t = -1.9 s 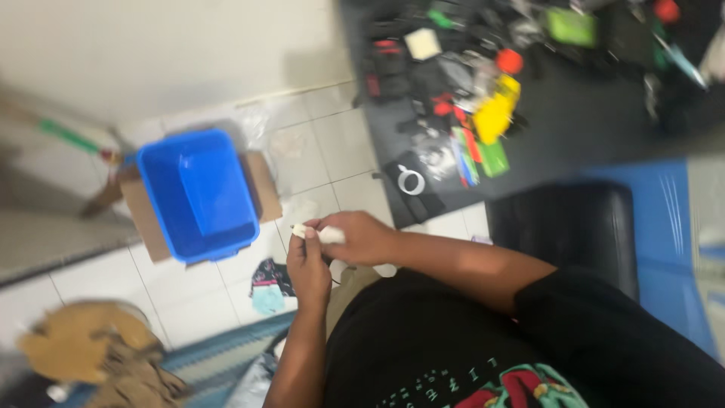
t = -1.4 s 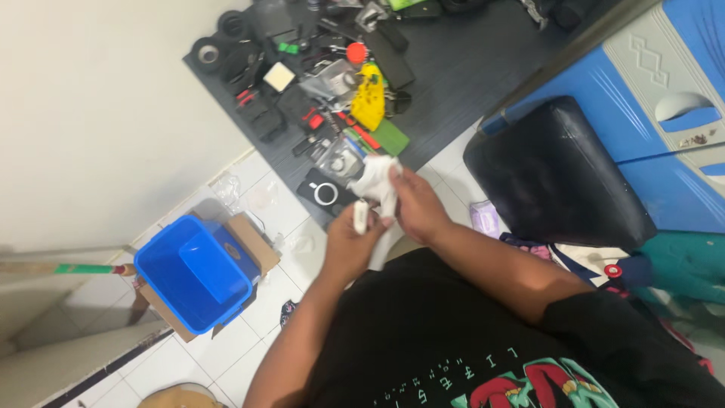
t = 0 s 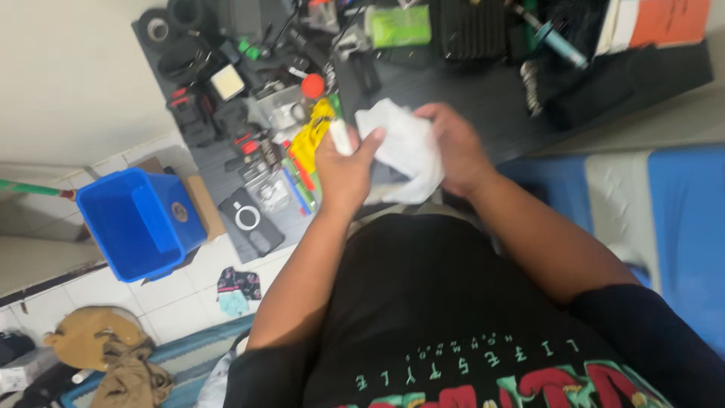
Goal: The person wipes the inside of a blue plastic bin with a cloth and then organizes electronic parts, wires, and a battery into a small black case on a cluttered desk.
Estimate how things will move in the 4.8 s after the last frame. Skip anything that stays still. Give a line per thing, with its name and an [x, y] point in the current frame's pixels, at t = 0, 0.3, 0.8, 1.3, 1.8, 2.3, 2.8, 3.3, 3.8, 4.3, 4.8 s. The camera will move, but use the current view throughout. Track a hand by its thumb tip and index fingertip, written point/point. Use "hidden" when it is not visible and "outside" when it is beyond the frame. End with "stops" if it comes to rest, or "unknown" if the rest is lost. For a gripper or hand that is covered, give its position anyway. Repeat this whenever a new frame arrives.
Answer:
white wiping cloth: [402, 147] [418, 134] [444, 127] [441, 115] [422, 144] [416, 156] [443, 140] [394, 144] [365, 193] [340, 193] [334, 187]
white USB car charger: [341, 137] [365, 130] [440, 149] [368, 148] [213, 169] [218, 163] stops
black ribbed hard case: [473, 28] [473, 28] [473, 28] [473, 28] [473, 28] [473, 28] [473, 28] [473, 28] [473, 28] [477, 21] [474, 47]
left hand: [382, 140]/[360, 152] [391, 119]/[379, 133] [450, 155]/[443, 144] [375, 158]/[367, 151] [224, 172]/[211, 174] [231, 165]/[209, 160] [238, 169]/[206, 165] [381, 164]/[379, 157] [359, 207]/[354, 202] [334, 209]/[330, 204] [327, 202]/[323, 196]
right hand: [424, 130]/[412, 119] [440, 133]/[421, 130] [445, 143]/[432, 146] [450, 123]/[444, 102] [430, 139]/[427, 125] [421, 155]/[421, 141] [445, 135]/[447, 123] [437, 85]/[443, 65] [433, 68]/outside [465, 74]/outside [471, 102]/[490, 23]

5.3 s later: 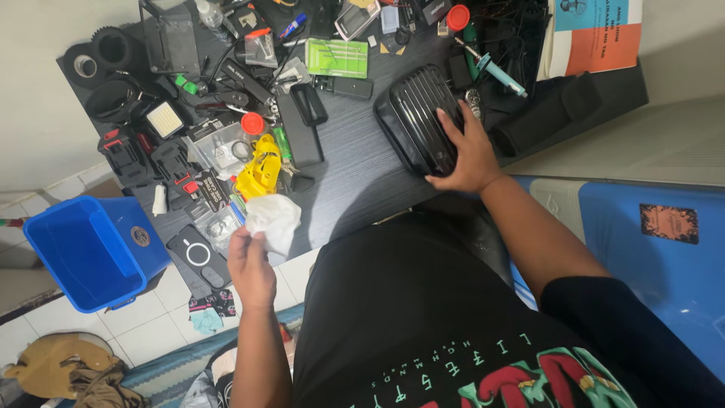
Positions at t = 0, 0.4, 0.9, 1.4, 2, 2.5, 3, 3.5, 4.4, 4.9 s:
white wiping cloth: [273, 221] [291, 225] [353, 204] [352, 209] [262, 202] [264, 190] [424, 142] [424, 124] stops
black ribbed hard case: [421, 121] [397, 163] [395, 151] [392, 159] [374, 154] [358, 160] [361, 157] [370, 145] [359, 167] [358, 168]
black battery charger with batteries: [431, 8] [431, 8] [431, 8] [431, 8] [431, 8] [431, 8] [431, 8] [431, 8] outside outside
left hand: [258, 235]/[258, 226] [274, 218]/[274, 214] [355, 174]/[348, 183] [353, 186]/[345, 194] [257, 209]/[254, 209] [265, 215]/[262, 211] [357, 202]/[337, 167] [393, 185]/[352, 132] [368, 199]/[320, 171] [367, 200]/[320, 173]
right hand: [432, 179]/[439, 108] [434, 208]/[409, 148] [446, 165]/[430, 124] [439, 178]/[417, 139] [420, 154]/[389, 149] [389, 163]/[386, 123] [432, 144]/[433, 135] [399, 112]/[400, 99] outside outside

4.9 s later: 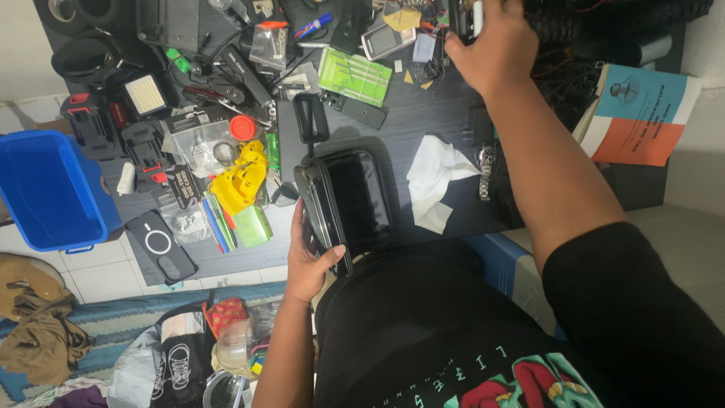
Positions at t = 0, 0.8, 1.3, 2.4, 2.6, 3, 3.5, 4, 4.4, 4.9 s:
black ribbed hard case: [343, 205] [346, 211] [345, 212] [346, 214] [343, 207] [343, 201] [352, 215] [337, 229] [332, 222] [332, 222]
black battery charger with batteries: [469, 20] [414, 130] hidden [419, 133] stops
flat black rectangular device: [356, 110] [356, 110] [356, 110] [356, 110] [356, 110] [356, 110] [356, 110] [357, 111] [382, 137] [333, 223]
left hand: [342, 249]/[302, 202] [343, 254]/[305, 203] [343, 258]/[305, 204] [341, 259]/[304, 208] [331, 251]/[299, 202] [326, 249]/[300, 198] [339, 261]/[307, 208] [330, 279]/[295, 224] [310, 276]/[297, 226] [310, 275]/[292, 217]
right hand: [454, 38]/outside [419, 153]/[411, 100] [393, 127]/[395, 122] [379, 168]/[381, 156] [409, 115]/[410, 109] [415, 113]/[416, 106] [374, 142]/[377, 124] [367, 130]/[378, 109] [401, 153]/[389, 152] [354, 246]/[350, 209]

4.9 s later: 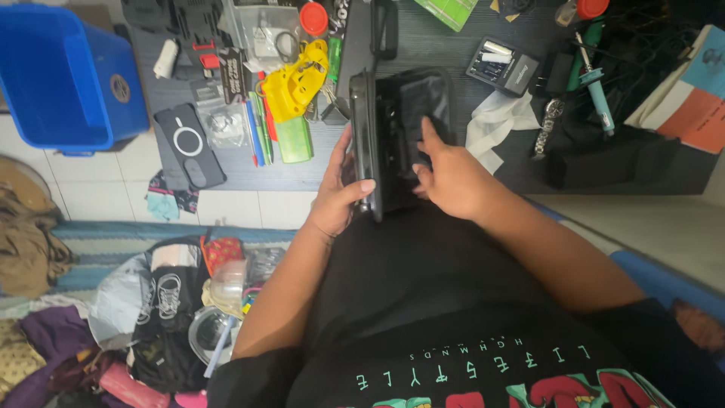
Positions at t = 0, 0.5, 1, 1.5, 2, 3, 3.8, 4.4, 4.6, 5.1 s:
black ribbed hard case: [399, 138] [292, 166] [266, 181] [327, 149] [343, 137] [303, 150] [364, 142] [402, 129] [399, 124] [394, 122]
flat black rectangular device: [397, 142] [294, 163] [274, 178] [329, 147] [340, 137] [305, 148] hidden hidden hidden hidden
short black USB cable: hidden hidden outside outside [360, 134] [322, 144] hidden hidden hidden hidden
small glossy black gadget: hidden hidden hidden hidden hidden outside [379, 131] [415, 105] stops
left hand: [369, 188]/[351, 130] [265, 221]/[248, 160] [247, 240]/[231, 186] [312, 208]/[279, 153] [330, 193]/[295, 137] [297, 210]/[265, 162] [360, 195]/[323, 134] [399, 184]/[359, 129] stops
right hand: [418, 168]/[417, 130] [398, 151]/[397, 137] outside outside [381, 51]/[381, 43] outside [388, 143]/[371, 117] outside outside outside

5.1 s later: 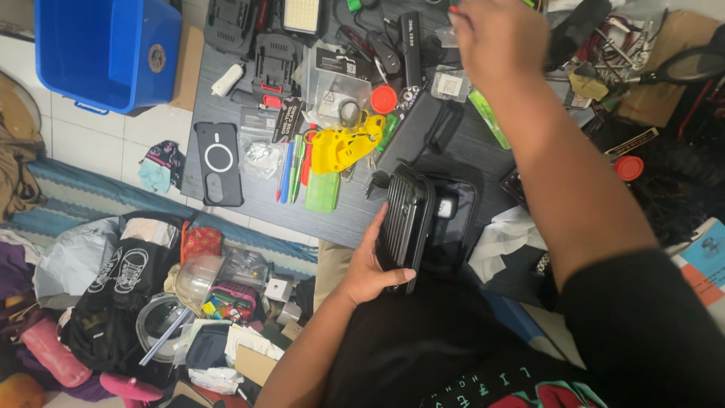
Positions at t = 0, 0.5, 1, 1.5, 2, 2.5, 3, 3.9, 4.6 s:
black ribbed hard case: [428, 224] [435, 223] [434, 226] [439, 221] [448, 217] stops
small glossy black gadget: [446, 205] [458, 194] [456, 195] hidden hidden hidden hidden hidden hidden
thin red and black wire: [455, 11] [452, 235] [449, 222] hidden hidden hidden hidden hidden hidden
black car charger plug: [245, 99] [245, 99] [245, 99] [245, 99] [245, 99] [245, 99] [245, 99] [256, 96] [374, 228]
left hand: [411, 274]/[386, 205] [417, 265]/[392, 196] [421, 270]/[393, 197] [441, 272]/[395, 198] [382, 255]/[363, 219] [307, 225]/[301, 211] [320, 228]/[324, 213] [246, 109]/[246, 98] [299, 168]/[293, 137]
right hand: [461, 24]/[465, 18] [445, 248]/[445, 249] [449, 214]/[459, 213] [460, 224]/[465, 202] [460, 230]/[460, 220] [491, 225]/[508, 212] [383, 238]/[402, 212] [400, 259]/[420, 239] [379, 222]/[368, 211]

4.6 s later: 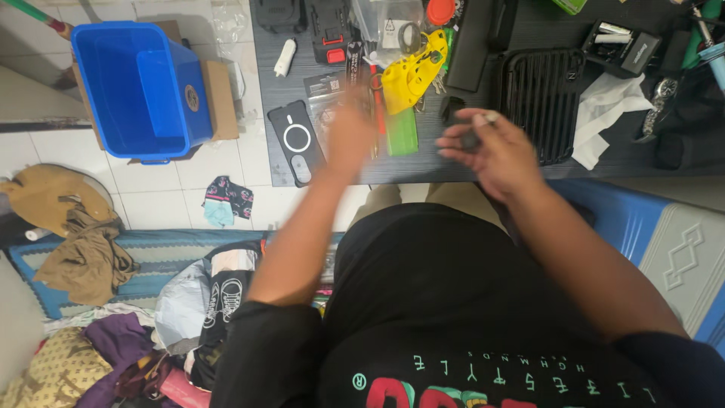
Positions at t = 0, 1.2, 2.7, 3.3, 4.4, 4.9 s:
white USB car charger: [285, 57] [538, 127] hidden hidden hidden hidden
left hand: [384, 102]/[366, 76] [562, 149]/[562, 119] [552, 117]/[484, 81] [575, 107]/[478, 80] [582, 112]/[484, 79] [585, 114]/[489, 76]
right hand: [482, 120]/[464, 117] [557, 108]/[551, 106] [565, 120]/[575, 97] outside outside outside

